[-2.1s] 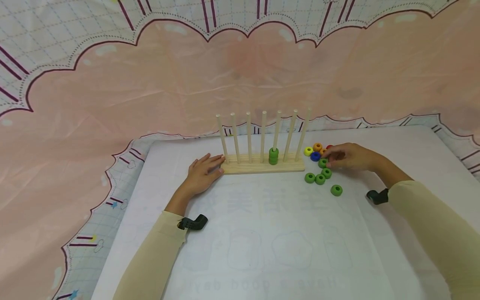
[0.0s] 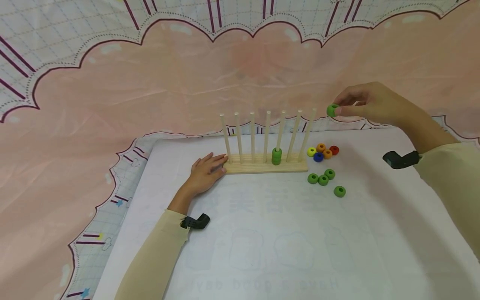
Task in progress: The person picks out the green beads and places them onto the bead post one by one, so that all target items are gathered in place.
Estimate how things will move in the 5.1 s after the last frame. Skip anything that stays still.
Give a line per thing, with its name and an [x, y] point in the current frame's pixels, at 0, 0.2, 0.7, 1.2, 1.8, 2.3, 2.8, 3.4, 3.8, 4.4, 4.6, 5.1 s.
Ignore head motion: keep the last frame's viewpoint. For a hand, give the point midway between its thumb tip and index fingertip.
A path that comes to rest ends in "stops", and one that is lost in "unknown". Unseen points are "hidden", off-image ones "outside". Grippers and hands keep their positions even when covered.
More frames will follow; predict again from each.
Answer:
green wooden bead: [332, 111] [329, 102] [307, 99] [287, 107] [283, 117] [283, 119] [283, 120] [278, 149] stops
right hand: [328, 109] [324, 102] [302, 101] [283, 107] [277, 118] [278, 119] [278, 120] [282, 118] [297, 124] [314, 143] [319, 148] [324, 162]

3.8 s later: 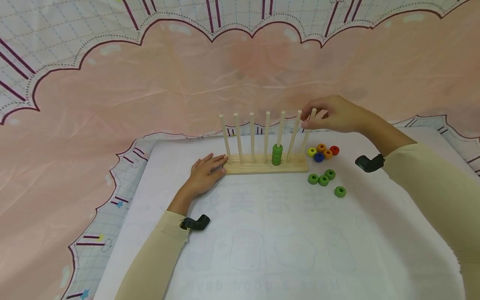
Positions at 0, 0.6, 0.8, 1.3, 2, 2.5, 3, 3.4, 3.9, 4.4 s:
green wooden bead: [330, 174] [330, 174] [330, 174] [330, 174] [331, 175] [331, 174] [331, 174] [331, 172] [330, 163] [333, 150]
right hand: [296, 124] [314, 142] [318, 148] [323, 162] [323, 174] [323, 175] [324, 175] [324, 172] [324, 164] [328, 151]

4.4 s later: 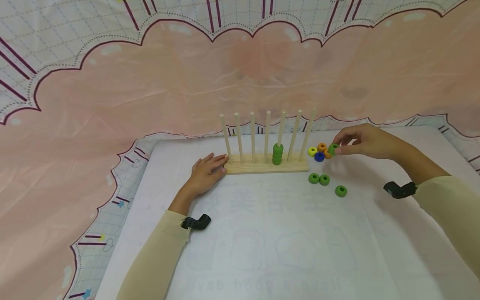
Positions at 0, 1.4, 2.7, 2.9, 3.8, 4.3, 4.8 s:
green wooden bead: [333, 149] [307, 93] [282, 116] [282, 116] [279, 143] stops
right hand: [328, 150] [302, 96] [276, 117] [276, 117] [279, 115] [301, 117] [327, 132]

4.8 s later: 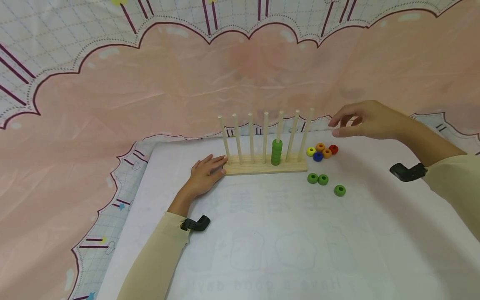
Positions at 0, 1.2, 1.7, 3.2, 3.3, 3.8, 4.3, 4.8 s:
green wooden bead: [340, 190] [340, 190] [339, 191] [334, 159] [334, 155] [332, 127] [314, 100] [290, 101]
right hand: [325, 132] [332, 182] [331, 190] [327, 161] [326, 157] [324, 130] [307, 104] [283, 105]

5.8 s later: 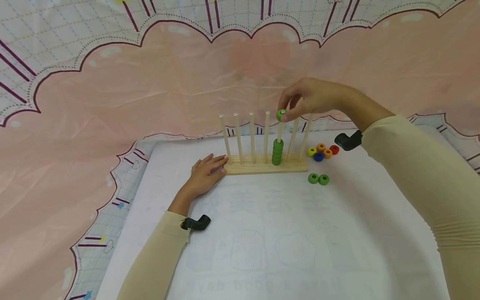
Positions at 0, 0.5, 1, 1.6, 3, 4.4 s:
green wooden bead: [282, 115] [279, 139] stops
green wooden bead: [313, 178] [313, 178] [313, 178] [313, 178] [313, 178] [322, 139]
right hand: [275, 118] [277, 117] [290, 120] [313, 143] [308, 181] [316, 143]

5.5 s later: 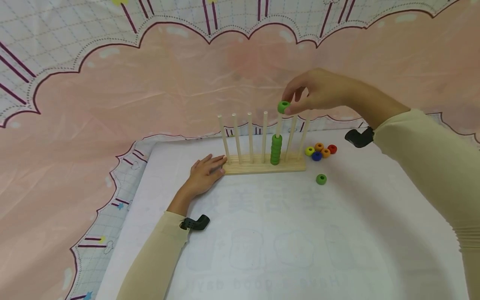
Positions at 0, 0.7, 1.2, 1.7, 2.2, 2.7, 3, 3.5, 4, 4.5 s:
green wooden bead: [283, 107] [280, 117] [280, 116] [278, 133] stops
green wooden bead: [322, 179] [322, 179] [322, 179] [322, 179] [322, 179] [322, 179] [321, 180] [323, 179] [325, 167] [331, 138]
right hand: [279, 111] [274, 120] [274, 119] [293, 119] [312, 154] [315, 178] [314, 183] [315, 181] [319, 170] [324, 142]

